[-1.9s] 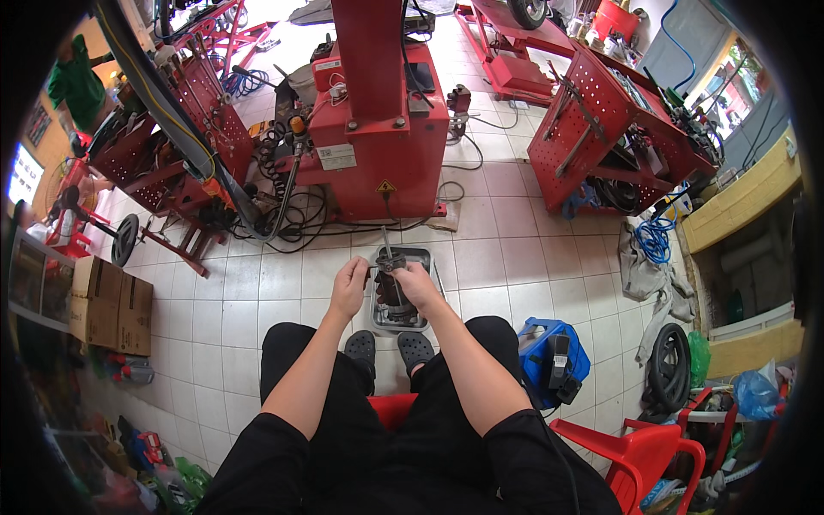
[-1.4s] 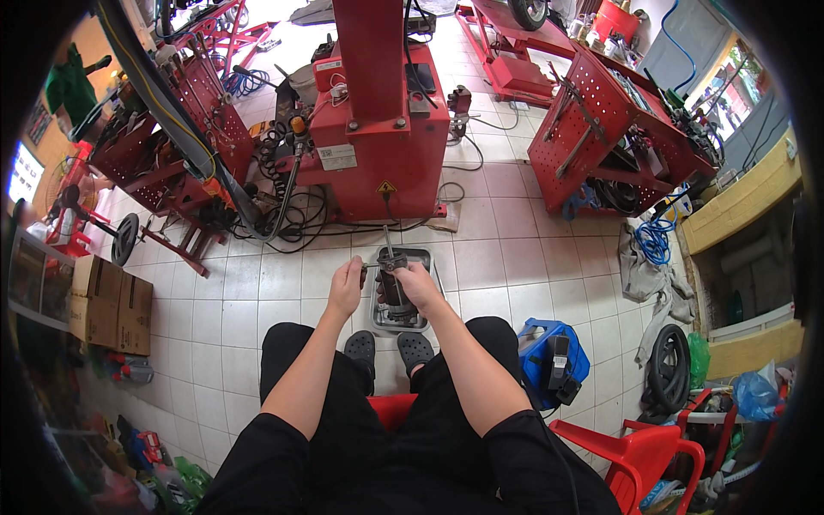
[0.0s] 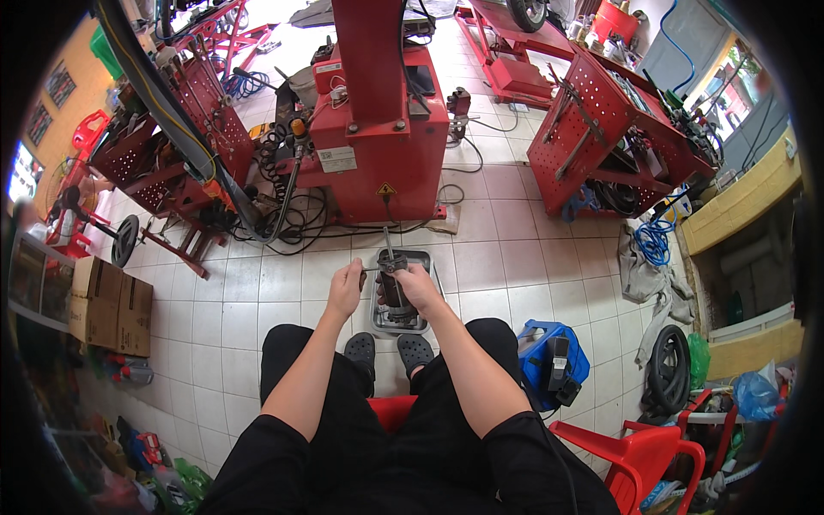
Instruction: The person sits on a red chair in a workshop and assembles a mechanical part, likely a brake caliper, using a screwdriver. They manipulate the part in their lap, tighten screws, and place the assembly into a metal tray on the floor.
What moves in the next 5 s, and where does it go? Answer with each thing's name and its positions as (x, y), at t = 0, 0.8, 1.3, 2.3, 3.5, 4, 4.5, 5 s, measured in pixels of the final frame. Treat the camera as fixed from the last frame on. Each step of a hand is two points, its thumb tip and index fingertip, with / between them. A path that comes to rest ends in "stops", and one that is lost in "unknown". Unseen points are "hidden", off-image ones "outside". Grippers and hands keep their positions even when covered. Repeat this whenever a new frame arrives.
dark metal mechanical assembly with shaft: (393, 269) (374, 290) (370, 294) (387, 297) (406, 274) (408, 270) stops
small screwdriver tool: (366, 270) hidden hidden hidden (378, 279) (377, 277) stops
left hand: (357, 259)/(361, 280) (357, 277)/(375, 277) (358, 279)/(374, 284) (367, 279)/(377, 290) (389, 281)/(384, 281) (386, 278)/(382, 274) (387, 272)/(380, 266) (378, 267)/(381, 273)
right hand: (387, 268)/(381, 277) (372, 296)/(380, 295) (367, 300)/(380, 298) (384, 288)/(380, 295) (390, 271)/(395, 265) (392, 272)/(397, 266) (395, 267)/(398, 262) (395, 266)/(400, 260)

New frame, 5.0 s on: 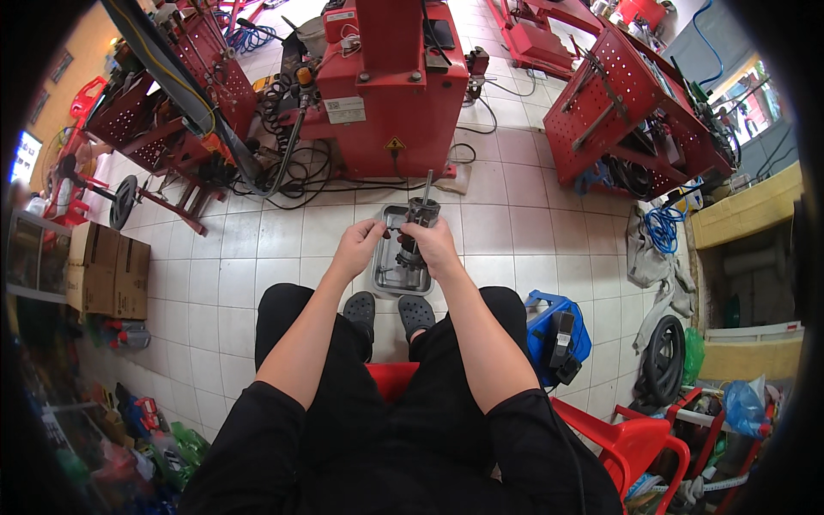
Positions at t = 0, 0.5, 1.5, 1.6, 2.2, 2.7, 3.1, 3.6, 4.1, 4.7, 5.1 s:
dark metal mechanical assembly with shaft: (418, 225) (412, 233) (410, 234) (412, 231) (402, 229) (402, 226) (407, 228) (413, 237) stops
right hand: (403, 224)/(408, 218) (394, 227)/(399, 226) (397, 223)/(396, 229) (400, 222)/(401, 226) (383, 236)/(392, 237) (386, 229)/(394, 231) (385, 238)/(396, 235) (396, 228)/(402, 226) (389, 238)/(396, 232) stops

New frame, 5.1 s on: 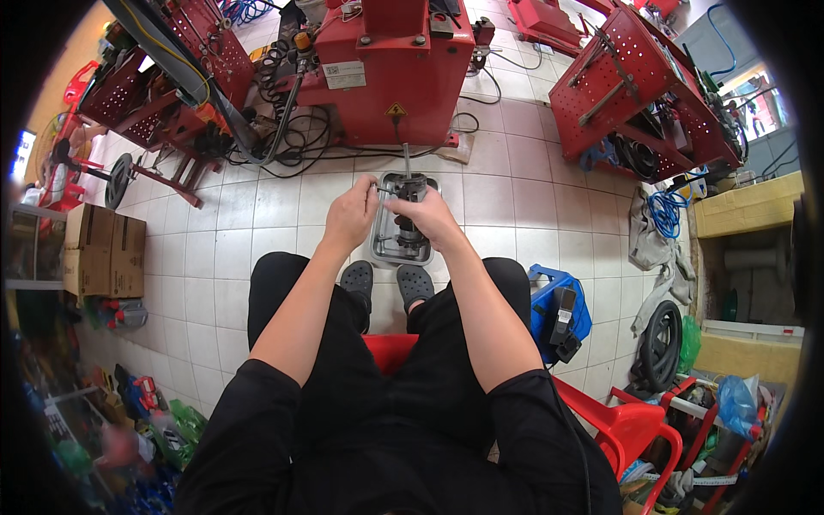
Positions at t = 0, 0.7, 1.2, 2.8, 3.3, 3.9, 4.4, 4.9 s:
dark metal mechanical assembly with shaft: (409, 203) (411, 200) (407, 204) (398, 212) (393, 215) (394, 213) (390, 216) (385, 218)
small screwdriver tool: (380, 189) (382, 193) hidden (368, 202) stops
left hand: (376, 191)/(374, 185) (377, 193)/(378, 189) (376, 186)/(379, 195) (364, 184)/(369, 186) (366, 183)/(376, 171) (359, 178)/(365, 166) stops
right hand: (392, 199)/(397, 197) (395, 191)/(396, 193) (387, 198)/(394, 196) (384, 205)/(384, 200) (379, 209)/(379, 203) (378, 208)/(377, 201) (374, 213)/(375, 206) (370, 219)/(373, 211)

